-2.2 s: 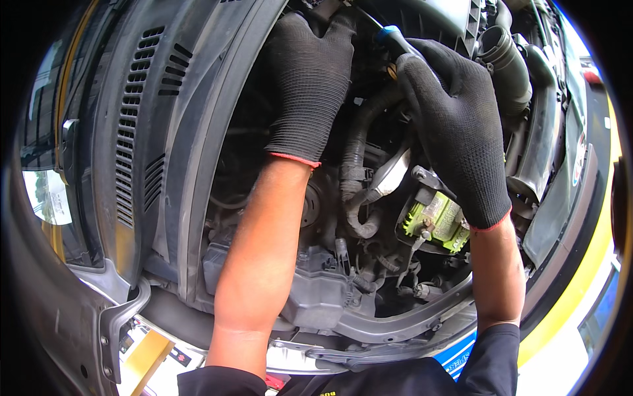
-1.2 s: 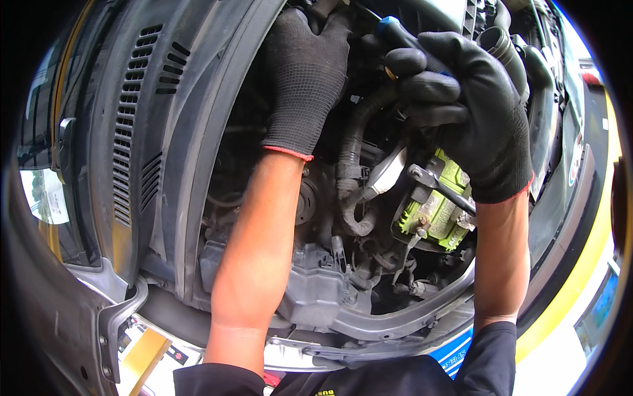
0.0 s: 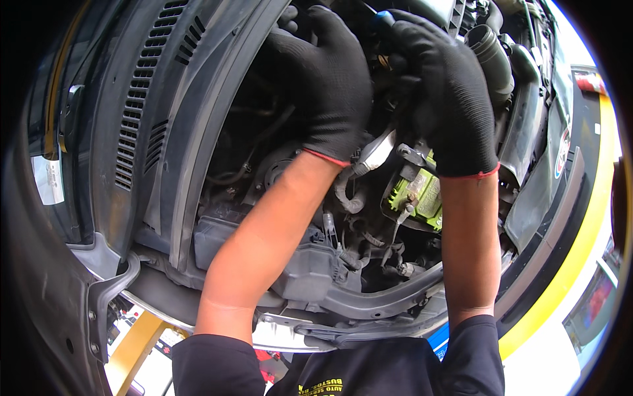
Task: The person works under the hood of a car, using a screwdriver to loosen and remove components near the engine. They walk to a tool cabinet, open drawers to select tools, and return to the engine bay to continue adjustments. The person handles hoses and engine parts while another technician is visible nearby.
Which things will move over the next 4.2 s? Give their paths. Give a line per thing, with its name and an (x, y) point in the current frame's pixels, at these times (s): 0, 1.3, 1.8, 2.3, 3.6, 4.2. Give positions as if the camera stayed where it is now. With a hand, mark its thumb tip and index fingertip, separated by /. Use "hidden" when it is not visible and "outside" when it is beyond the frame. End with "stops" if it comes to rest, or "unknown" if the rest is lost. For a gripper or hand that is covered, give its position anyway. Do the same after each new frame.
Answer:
left hand: (319, 11)/(314, 23) (363, 5)/(379, 4) (363, 10)/outside (367, 9)/outside (358, 9)/outside (357, 7)/outside
right hand: (396, 58)/(377, 30) (381, 36)/(408, 18) (396, 45)/(415, 37) (401, 43)/(415, 40) (394, 60)/(415, 46) (394, 47)/(414, 34)

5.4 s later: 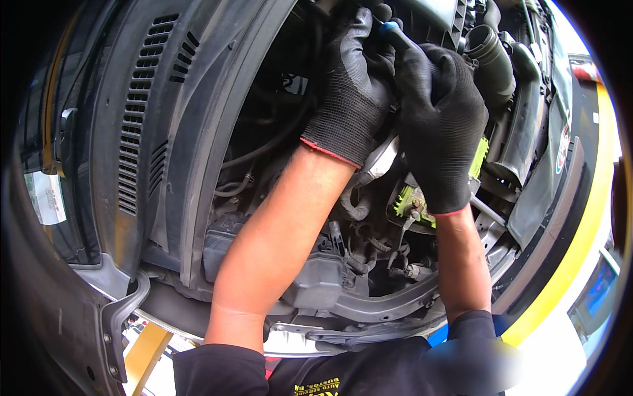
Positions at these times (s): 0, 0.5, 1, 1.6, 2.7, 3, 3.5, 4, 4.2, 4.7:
blue and black handled screwdriver: (395, 34) (398, 32) (401, 32) (401, 26) (395, 32) (398, 28) (422, 33) (442, 23) stops
left hand: (364, 11)/outside (355, 10)/(358, 3) (365, 15)/outside (369, 18)/outside (356, 20)/(347, 11) (360, 7)/(351, 7) outside outside outside outside
right hand: (404, 60)/(420, 49) (403, 53)/(417, 44) (420, 53)/(420, 42) (408, 53)/(415, 37) (396, 72)/(395, 55) (394, 68)/(399, 47) (421, 61)/(428, 53) (430, 51)/(444, 44) (426, 49)/(442, 42) (434, 51)/(447, 38)

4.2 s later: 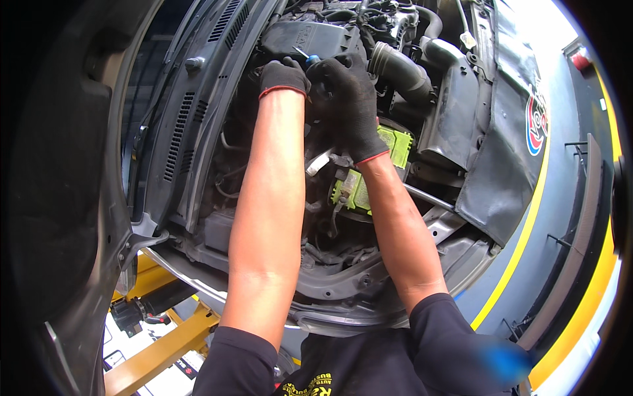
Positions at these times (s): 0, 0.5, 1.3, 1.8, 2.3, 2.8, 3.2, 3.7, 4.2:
blue and black handled screwdriver: (315, 61) (317, 60) (312, 63) (308, 66) (301, 99) (296, 95) (296, 92) (296, 93) (306, 90)
left hand: (276, 57)/(282, 56) (271, 62)/(276, 60) (217, 83)/(212, 79) (212, 96)/(212, 84) (281, 93)/(293, 91) (286, 96)/(291, 88) (288, 92)/(298, 79) (312, 86)/(329, 86) (300, 89)/(311, 84)
right hand: (308, 84)/(316, 75) (316, 82)/(318, 71) (319, 86)/(316, 74) (314, 87)/(311, 70) (304, 110)/(309, 95) (291, 105)/(298, 93) (297, 96)/(305, 94) (292, 91)/(301, 94) (306, 98)/(311, 91)

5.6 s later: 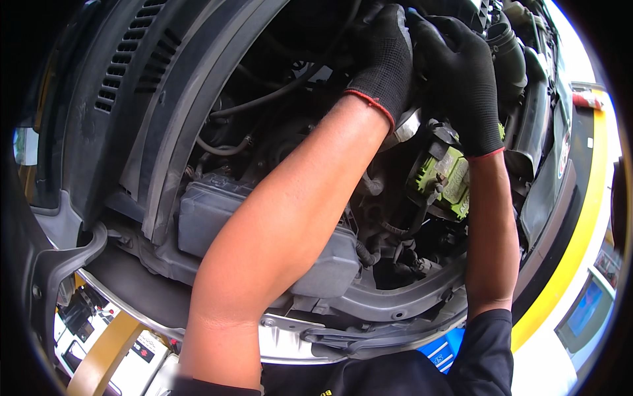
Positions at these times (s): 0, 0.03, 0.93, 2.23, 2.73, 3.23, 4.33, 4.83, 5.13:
blue and black handled screwdriver: (414, 16) (414, 16) (423, 17) (419, 22) (392, 7) (410, 17) (414, 20) (421, 16) (416, 18)
left hand: (400, 4)/(411, 12) (400, 5)/(411, 12) (404, 5)/(415, 12) (400, 4)/(415, 8) (424, 18)/(427, 30) (394, 2)/(405, 11) outside/(410, 9) outside/(415, 11) outside/(410, 11)
right hand: (420, 29)/(414, 22) (421, 30)/(415, 22) (435, 46)/(426, 27) (441, 26)/(420, 24) (409, 34)/(410, 25) (416, 56)/(411, 33) (421, 51)/(419, 30) (430, 37)/(436, 19) (430, 41)/(422, 41)

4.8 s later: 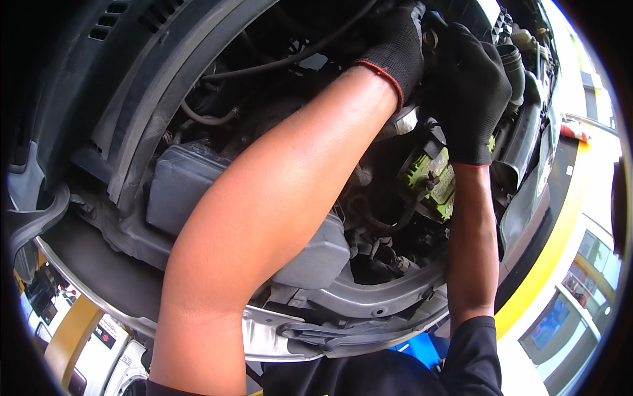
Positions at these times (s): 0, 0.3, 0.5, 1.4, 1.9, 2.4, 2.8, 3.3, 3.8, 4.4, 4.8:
blue and black handled screwdriver: (437, 20) (432, 20) (434, 26) (428, 21) (434, 22) (430, 22) (434, 24) (430, 21) (428, 21) (422, 23) (422, 25)
left hand: (414, 1)/(428, 15) (407, 0)/(422, 15) (415, 3)/(425, 20) (413, 2)/(430, 17) (413, 2)/(425, 14) outside/(415, 8) outside/(416, 9) (400, 4)/(402, 13) (403, 2)/(419, 14) (399, 11)/(403, 11) outside/(397, 4)
right hand: (443, 41)/(451, 26) (442, 44)/(432, 43) (426, 41)/(436, 42) (430, 33)/(441, 35) (427, 42)/(446, 43) (428, 47)/(432, 41) (435, 64)/(437, 45) (431, 42)/(431, 34) (426, 33)/(433, 29) (422, 37)/(422, 55) (420, 33)/(427, 42)

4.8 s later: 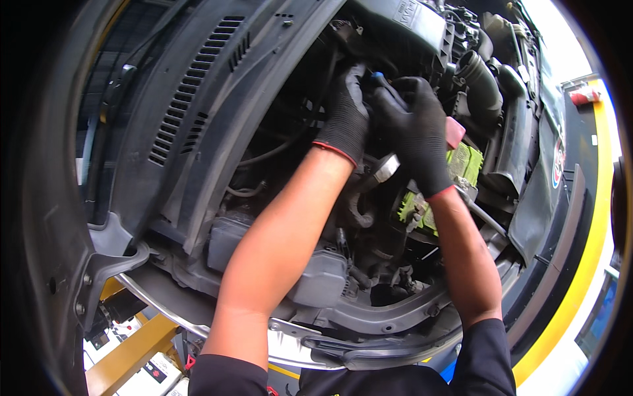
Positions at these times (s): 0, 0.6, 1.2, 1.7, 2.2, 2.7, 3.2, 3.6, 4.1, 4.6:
blue and black handled screwdriver: (382, 80) (379, 79) (375, 84) (375, 77) (378, 81) (381, 77) (384, 77) (404, 71) (394, 71) (369, 66)
left hand: (357, 60)/(367, 60) (345, 55)/(359, 61) (345, 58)/(359, 71) (346, 68)/(366, 72) (344, 64)/(362, 61) (352, 58)/(371, 58) (352, 59)/(372, 56) (349, 62)/(357, 59) (346, 65)/(353, 63) (357, 64)/(376, 55)
right hand: (380, 90)/(393, 92) (371, 87)/(391, 84) (372, 87)/(387, 92) (373, 84)/(383, 87) (375, 90)/(388, 88) (378, 81)/(391, 80) (391, 94)/(397, 83) (401, 89)/(415, 78) (395, 79)/(412, 65) (374, 68)/(376, 57)

